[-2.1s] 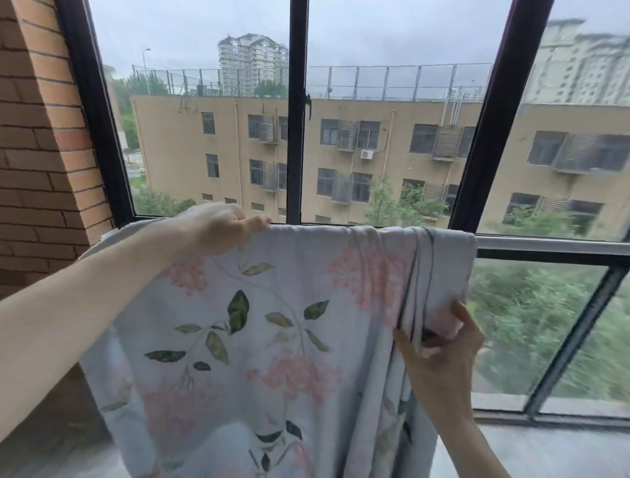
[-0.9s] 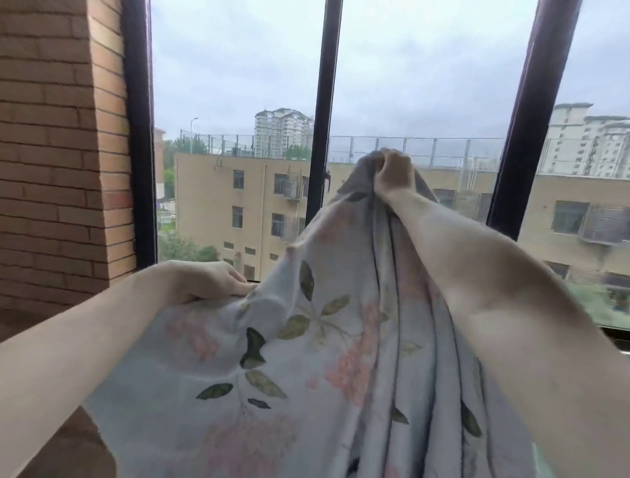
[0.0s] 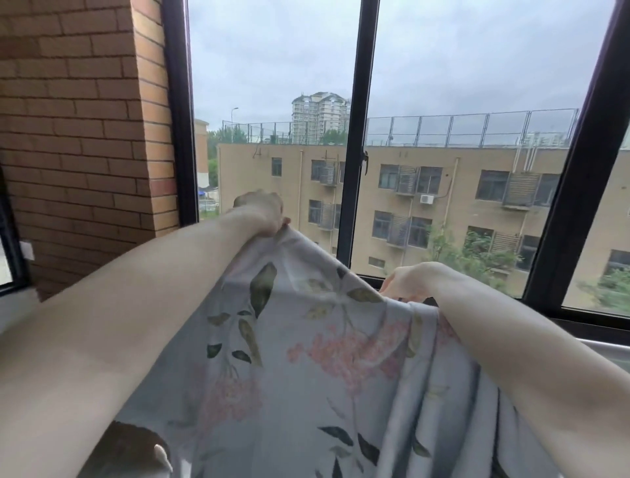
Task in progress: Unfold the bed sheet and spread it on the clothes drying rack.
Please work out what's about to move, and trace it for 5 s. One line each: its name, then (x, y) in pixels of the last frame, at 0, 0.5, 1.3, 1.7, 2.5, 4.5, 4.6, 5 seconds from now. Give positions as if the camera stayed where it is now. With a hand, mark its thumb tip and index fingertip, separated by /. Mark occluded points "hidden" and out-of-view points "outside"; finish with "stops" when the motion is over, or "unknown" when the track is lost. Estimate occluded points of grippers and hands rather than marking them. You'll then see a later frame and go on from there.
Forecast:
floral bed sheet: (315, 370) (316, 389) (311, 416) (298, 400) (318, 428) (455, 404) (502, 424) (518, 433)
left hand: (290, 220)/(274, 225) (245, 286)/(224, 299) (162, 324)/(147, 325) (153, 220)/(162, 225) (266, 273)/(234, 304) unknown
right hand: (374, 304)/(383, 303) (360, 275)/(363, 279) (267, 282)/(286, 307) (286, 255)/(284, 278) (337, 297)/(324, 289) (581, 340)/(608, 350) (612, 365)/outside (602, 347)/(611, 347)

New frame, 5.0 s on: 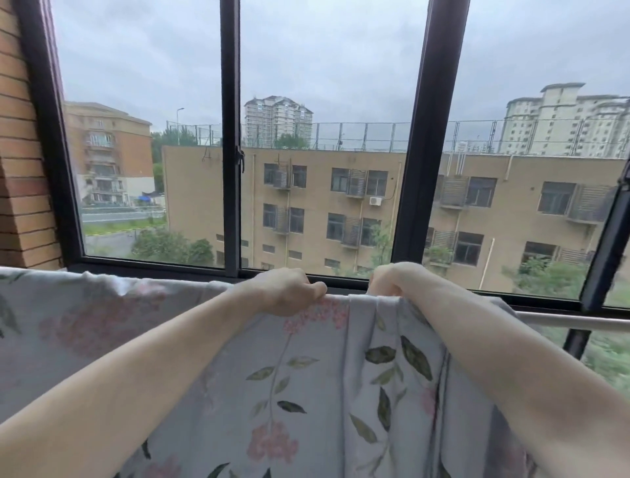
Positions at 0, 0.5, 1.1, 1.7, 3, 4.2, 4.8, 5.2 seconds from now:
floral bed sheet: (271, 379) (268, 387) (276, 390) (292, 378) (364, 339) (322, 377) (309, 387) (312, 398)
left hand: (321, 287)/(299, 301) (321, 287)/(299, 307) (320, 286)/(307, 307) (325, 281)/(318, 300) (316, 302)/(310, 310) (306, 305)/(308, 317) (299, 303)/(303, 313) (302, 300)/(302, 315)
right hand: (366, 306)/(377, 306) (337, 300)/(345, 303) (354, 304)/(355, 300) (417, 247)/(421, 248) (447, 118)/(445, 127) (378, 266)/(407, 282) (389, 262)/(419, 280) (398, 357)/(428, 363)

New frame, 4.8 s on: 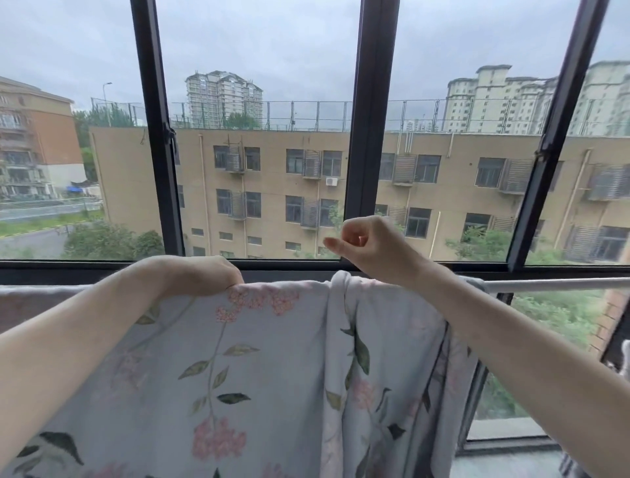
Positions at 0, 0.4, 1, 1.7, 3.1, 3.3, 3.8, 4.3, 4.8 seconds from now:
floral bed sheet: (251, 379) (253, 391) (247, 386) (195, 406) (206, 450) (253, 430) (308, 439) (357, 385) (321, 396)
left hand: (236, 293)/(242, 303) (240, 289)/(241, 305) (228, 292)/(226, 309) (237, 265)/(219, 283) (351, 304)/(343, 285) (358, 288)/(338, 287) (360, 281)/(333, 304) (364, 276)/(344, 274) (345, 276)/(331, 301)
right hand: (325, 242)/(356, 257) (339, 337)/(367, 340) (362, 259)/(372, 273) (360, 261)/(381, 301) (365, 271)/(379, 298) (397, 271)/(400, 262) (467, 331)/(480, 347) (537, 130)/(532, 139) (465, 280)/(479, 285)

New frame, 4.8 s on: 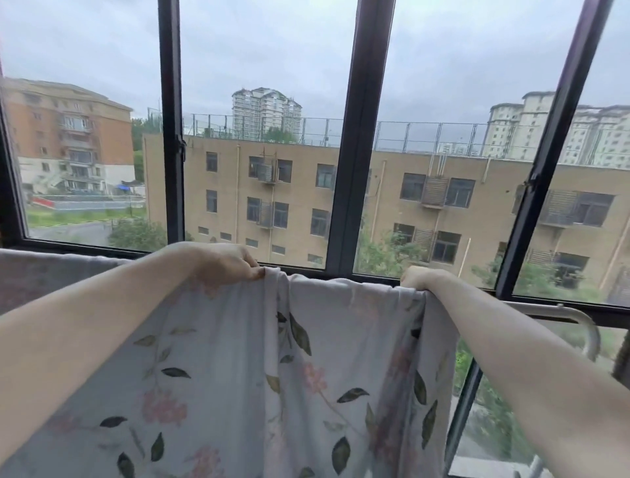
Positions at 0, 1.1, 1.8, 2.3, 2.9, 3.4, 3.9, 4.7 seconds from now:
floral bed sheet: (236, 370) (287, 373) (359, 396) (436, 367) (404, 385) (435, 393) (446, 406) (468, 412)
left hand: (266, 269)/(253, 290) (394, 297)/(387, 300) (415, 288)/(402, 307) (412, 271)/(407, 291) (408, 273)/(409, 274) (505, 301)/(504, 301) (501, 301)/(500, 299) (502, 301)/(495, 300)
right hand: (399, 291)/(411, 297) (410, 260)/(411, 260) (473, 365)/(473, 377) (576, 179)/(556, 179) (493, 297)/(509, 299) (547, 288)/(541, 291) (607, 394)/(602, 386) outside

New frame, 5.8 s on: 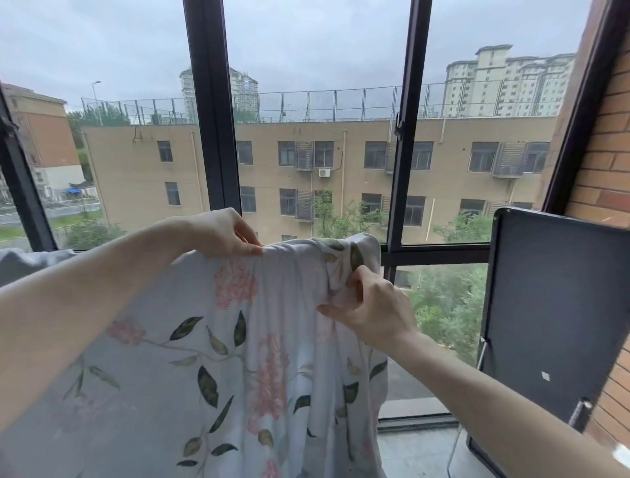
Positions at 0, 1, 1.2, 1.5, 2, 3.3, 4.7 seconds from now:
floral bed sheet: (202, 365) (215, 342) (203, 351) (187, 354) (158, 381) (161, 357) (154, 396)
left hand: (266, 248)/(262, 251) (261, 245)/(255, 257) (260, 243)/(253, 260) (247, 235)/(240, 246) (116, 251)/(114, 263) (205, 241)/(186, 269) (203, 242)/(180, 272)
right hand: (319, 305)/(352, 292) (334, 188)/(338, 190) (310, 245)/(315, 245) (271, 234)/(287, 251) (265, 239)/(275, 254) (311, 240)/(317, 262) (228, 245)/(254, 269)

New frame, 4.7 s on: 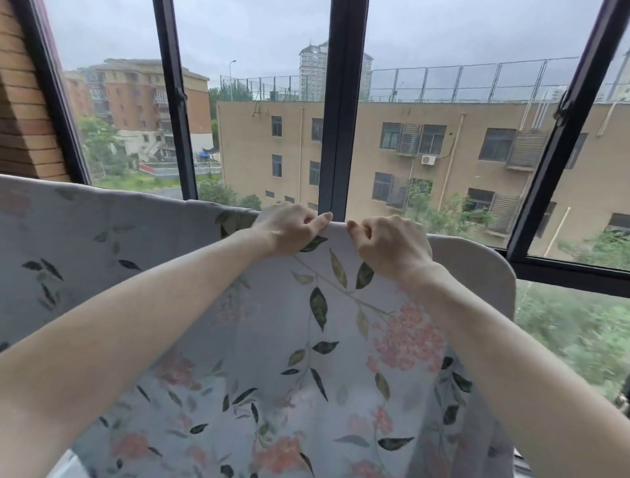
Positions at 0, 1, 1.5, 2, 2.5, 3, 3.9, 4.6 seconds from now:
floral bed sheet: (271, 340) (171, 298) (171, 298) (171, 298) (171, 298) (171, 298) (180, 320) (156, 345)
left hand: (329, 213)/(302, 237) (50, 271)/(56, 238) outside outside outside outside outside outside
right hand: (352, 220)/(373, 248) (176, 251)/(192, 228) outside outside outside outside outside outside

